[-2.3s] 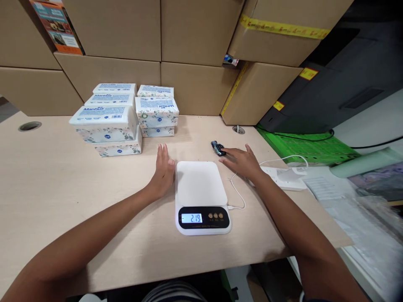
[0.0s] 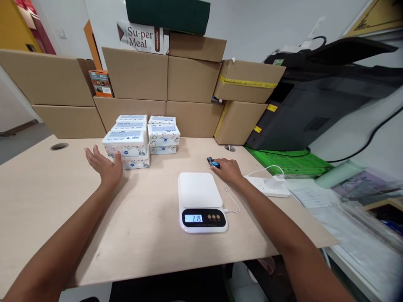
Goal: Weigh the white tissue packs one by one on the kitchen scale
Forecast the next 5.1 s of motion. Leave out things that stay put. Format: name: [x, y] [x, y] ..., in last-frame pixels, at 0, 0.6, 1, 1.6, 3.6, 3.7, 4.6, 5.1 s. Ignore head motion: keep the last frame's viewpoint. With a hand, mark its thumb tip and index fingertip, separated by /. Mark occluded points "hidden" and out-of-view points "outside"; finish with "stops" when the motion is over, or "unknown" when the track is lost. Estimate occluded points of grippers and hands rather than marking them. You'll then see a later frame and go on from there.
white tissue pack: [125, 142] [125, 142] [126, 143] [125, 143] [206, 177] stops
left hand: [120, 152]/[95, 146] [124, 153]/[102, 147] [120, 149]/[103, 144] [109, 142]/[109, 139] [175, 183]/[183, 172] [173, 184]/[180, 171] [170, 179]/[173, 167] [169, 178]/[170, 166]
right hand: [212, 166]/[214, 163] [212, 167]/[214, 161] [211, 162]/[213, 154] [133, 162]/[138, 143] [236, 170]/[217, 163] [237, 171]/[221, 163] [242, 173]/[232, 161] [242, 174]/[231, 162]

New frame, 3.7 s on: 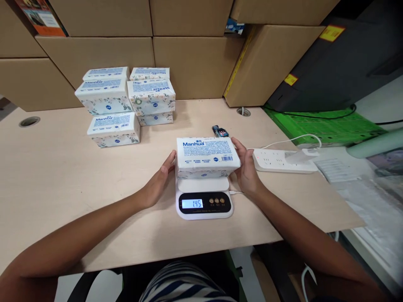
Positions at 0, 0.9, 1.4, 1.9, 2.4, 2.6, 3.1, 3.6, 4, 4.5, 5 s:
small black and blue gadget: [220, 132] [220, 132] [220, 132] [220, 132] [220, 132] [220, 132] [220, 132] [220, 132] [213, 131] [218, 132] [222, 122]
left hand: [162, 168]/[173, 148] [158, 161]/[165, 143] [156, 160]/[160, 141] [158, 160]/[162, 142] [157, 160]/[162, 143] [157, 160]/[163, 143] [159, 160]/[162, 143] [158, 160]/[162, 144] [158, 161]/[164, 144] [156, 160]/[167, 146] [157, 161]/[166, 148]
right hand: [250, 146]/[228, 134] [256, 147]/[243, 131] [256, 150]/[241, 131] [245, 151]/[243, 132] [223, 143]/[228, 132] [222, 144]/[225, 133] [222, 139]/[226, 127] [208, 134]/[221, 111] [201, 135]/[209, 118] [210, 126]/[221, 129] [223, 116]/[225, 114]

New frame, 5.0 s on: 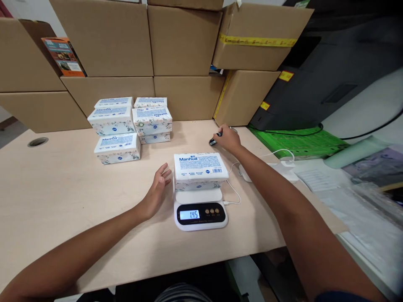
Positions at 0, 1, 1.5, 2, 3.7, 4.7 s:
white tissue pack: [200, 170] [200, 170] [200, 170] [199, 171] [161, 153] [155, 150]
left hand: [158, 175]/[166, 164] [161, 174]/[171, 163] [162, 174]/[175, 162] [163, 173]/[177, 164] [156, 156]/[147, 147] [158, 176]/[148, 160]
right hand: [215, 135]/[217, 133] [245, 159]/[229, 155] [240, 156]/[226, 155] [236, 158]/[220, 157] [169, 158]/[169, 144] [152, 134]/[148, 120]

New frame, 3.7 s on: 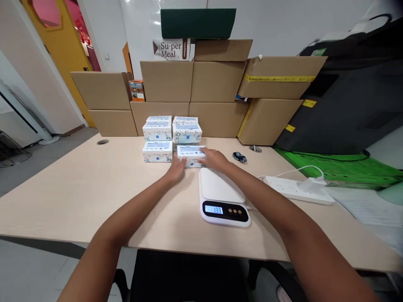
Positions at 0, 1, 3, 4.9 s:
white tissue pack: [158, 151] [158, 151] [140, 176] [228, 177]
left hand: [188, 156]/[180, 151] [187, 173]/[179, 161] [135, 169]/[131, 175] unknown
right hand: [197, 162]/[198, 150] [185, 141]/[183, 130] [140, 195]/[142, 174] [244, 186]/[242, 161]

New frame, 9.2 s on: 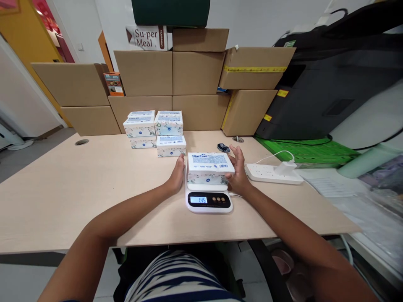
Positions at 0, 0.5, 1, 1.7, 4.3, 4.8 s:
white tissue pack: [209, 167] [209, 167] [207, 166] [166, 136] [176, 133] [176, 133]
left hand: [178, 156]/[184, 151] [178, 155]/[182, 151] [181, 156]/[183, 146] [165, 135]/[157, 126] unknown
right hand: [226, 178]/[237, 147] [231, 177]/[240, 145] [230, 163]/[230, 142] [176, 142]/[173, 133] [241, 151]/[222, 153] [248, 144]/[219, 147]

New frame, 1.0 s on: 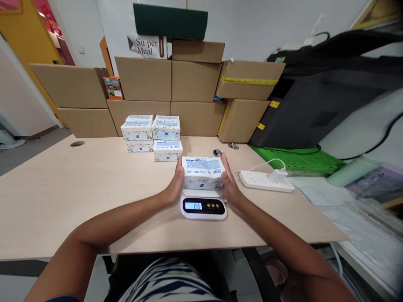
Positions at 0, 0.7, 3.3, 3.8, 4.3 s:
white tissue pack: [203, 172] [164, 141] [173, 138] stops
left hand: [178, 161]/[180, 151] [162, 140]/[155, 131] unknown
right hand: [225, 170]/[226, 149] [173, 148]/[170, 138] [236, 159]/[218, 159] [242, 152]/[215, 154] [245, 152]/[222, 152]

